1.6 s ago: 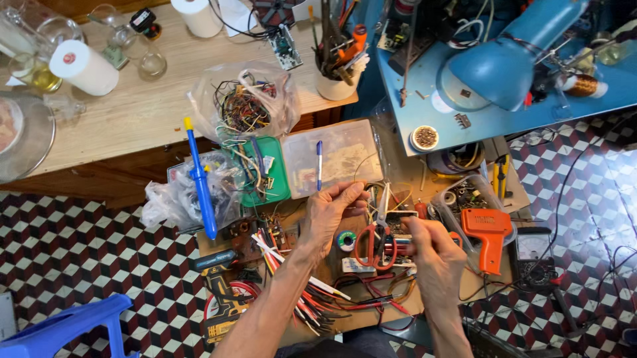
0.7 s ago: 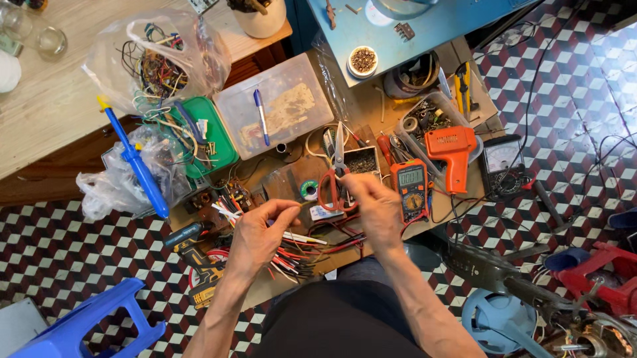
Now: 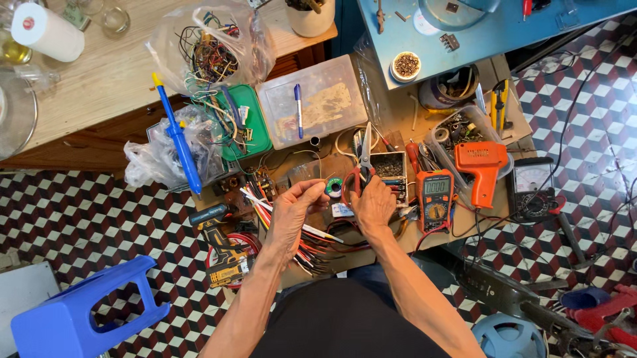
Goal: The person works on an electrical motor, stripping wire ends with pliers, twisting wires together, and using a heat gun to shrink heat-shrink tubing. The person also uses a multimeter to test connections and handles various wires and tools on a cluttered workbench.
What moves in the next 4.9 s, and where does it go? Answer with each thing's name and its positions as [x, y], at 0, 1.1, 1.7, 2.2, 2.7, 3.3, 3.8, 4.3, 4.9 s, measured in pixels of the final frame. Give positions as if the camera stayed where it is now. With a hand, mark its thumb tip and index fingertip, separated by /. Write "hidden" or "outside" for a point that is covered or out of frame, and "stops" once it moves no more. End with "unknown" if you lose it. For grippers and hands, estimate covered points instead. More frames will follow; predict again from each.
red-handled scissors: [364, 167] [396, 166] [396, 163] [399, 164] [400, 168] [400, 170] [398, 172] [394, 194] [412, 199]
thin yellow wire: [304, 153] [349, 132] [353, 125] [370, 140] [374, 141] [376, 141] [375, 142] [376, 170] [376, 198]
left hand: [318, 187]/[325, 185] [360, 147]/[363, 145] [371, 142]/[370, 141] [377, 143]/[376, 142] [379, 143]/[378, 145] [379, 143]/[380, 146] [377, 143]/[378, 148] [380, 152]/[383, 159] [372, 167]/[379, 170]
right hand: [353, 192]/[373, 184] [374, 191]/[394, 185] [377, 185]/[398, 182] [381, 187]/[405, 178] [384, 189]/[409, 182] [384, 189]/[409, 182] [385, 190]/[408, 181] [383, 198]/[385, 208] [402, 203]/[402, 213]

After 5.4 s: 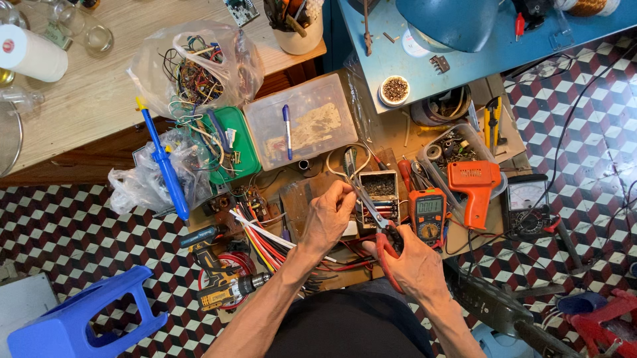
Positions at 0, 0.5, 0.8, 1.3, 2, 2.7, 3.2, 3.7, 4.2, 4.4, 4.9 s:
red-handled scissors: [382, 224] [383, 223] [385, 225] [484, 223] [383, 193] [392, 173] stops
thin yellow wire: [351, 193] [353, 191] [356, 183] [367, 266] [359, 201] [434, 282] outside outside outside outside outside
left hand: [352, 193]/[353, 196] [354, 192]/[352, 191] [357, 193]/[357, 190] [356, 202]/[370, 210] [351, 190]/[358, 181] [433, 278]/[442, 274] outside outside outside outside outside
right hand: [367, 246]/[390, 240] [368, 245]/[389, 238] [372, 247]/[389, 243] [470, 210]/[460, 215] [374, 210]/[398, 204] [434, 302]/[436, 271] outside outside outside outside outside

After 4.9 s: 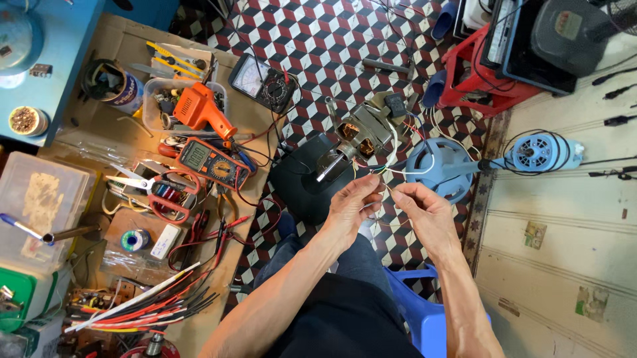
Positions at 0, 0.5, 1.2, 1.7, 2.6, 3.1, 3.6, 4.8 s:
thin yellow wire: [387, 204] [401, 222] [411, 220] [412, 223] [387, 198] [339, 228] [340, 232] [386, 183]
left hand: [373, 182]/[376, 180] [379, 174]/[383, 174] [377, 176]/[383, 172] [378, 174]/[382, 173] [380, 173]/[380, 183] [389, 188]/[380, 178] [388, 185]/[382, 173] [388, 191]/[377, 181]
right hand: [397, 196]/[394, 195] [396, 174]/[391, 170] [398, 171]/[395, 171] [397, 172]/[393, 174] stops

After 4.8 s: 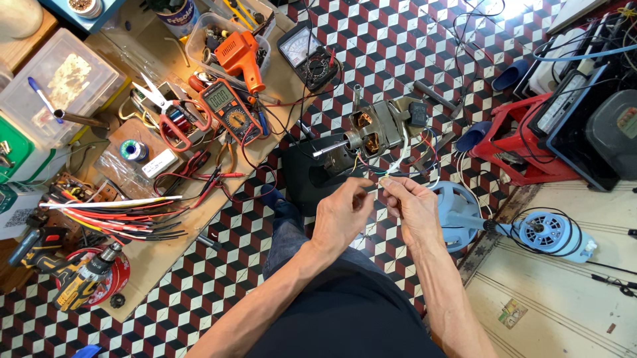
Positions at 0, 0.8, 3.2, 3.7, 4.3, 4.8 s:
thin yellow wire: [374, 190] [376, 183] hidden hidden hidden [329, 173]
small heat-shrink tube piece: hidden hidden outside [57, 26] [199, 147] [307, 205]
left hand: [372, 197]/[365, 184] [375, 184]/[371, 187] outside outside [140, 123]/[152, 119] [291, 179]/[301, 181]

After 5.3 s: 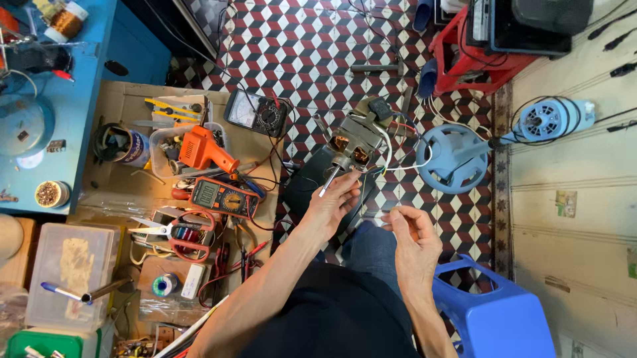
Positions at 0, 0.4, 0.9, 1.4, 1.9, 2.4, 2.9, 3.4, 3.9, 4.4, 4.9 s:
small heat-shrink tube piece: [384, 214] [377, 195] [375, 190] [371, 184] hidden hidden hidden hidden hidden hidden hidden
left hand: [352, 175]/[353, 178] [361, 182]/[363, 182] [362, 183]/[364, 184] [363, 184]/[363, 187] [361, 182]/[364, 184] stops
right hand: [395, 213]/[393, 208] [387, 200]/[386, 197] [382, 201]/[379, 195] [367, 196]/[373, 191] [366, 199]/[376, 193] [372, 197]/[372, 196] [371, 191]/[369, 192] [384, 197]/[380, 192] stops

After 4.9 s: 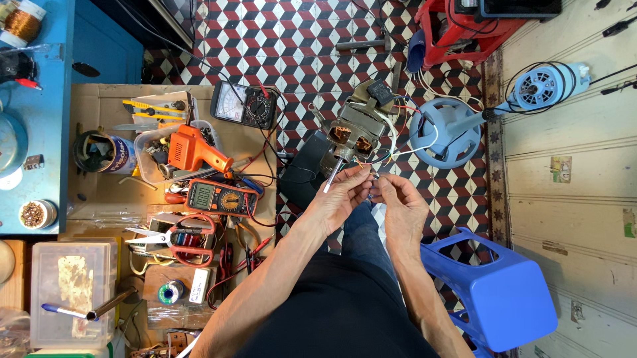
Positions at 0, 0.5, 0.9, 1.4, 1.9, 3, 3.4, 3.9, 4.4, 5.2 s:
left hand: [364, 171]/[368, 170] [363, 173]/[367, 170] [364, 172]/[368, 171] [363, 173]/[369, 172] [352, 168]/[355, 172] [355, 169]/[360, 171] [356, 171]/[362, 172] [355, 168]/[352, 160] [345, 163]/[347, 154] [372, 180]/[368, 170]
right hand: [384, 181]/[381, 177] [385, 182]/[381, 178] [383, 183]/[380, 177] [378, 179]/[377, 172] [380, 181]/[373, 174] [367, 181]/[365, 180] [372, 183]/[370, 182] [381, 168]/[377, 170] [380, 163]/[376, 165] [382, 160]/[379, 161]

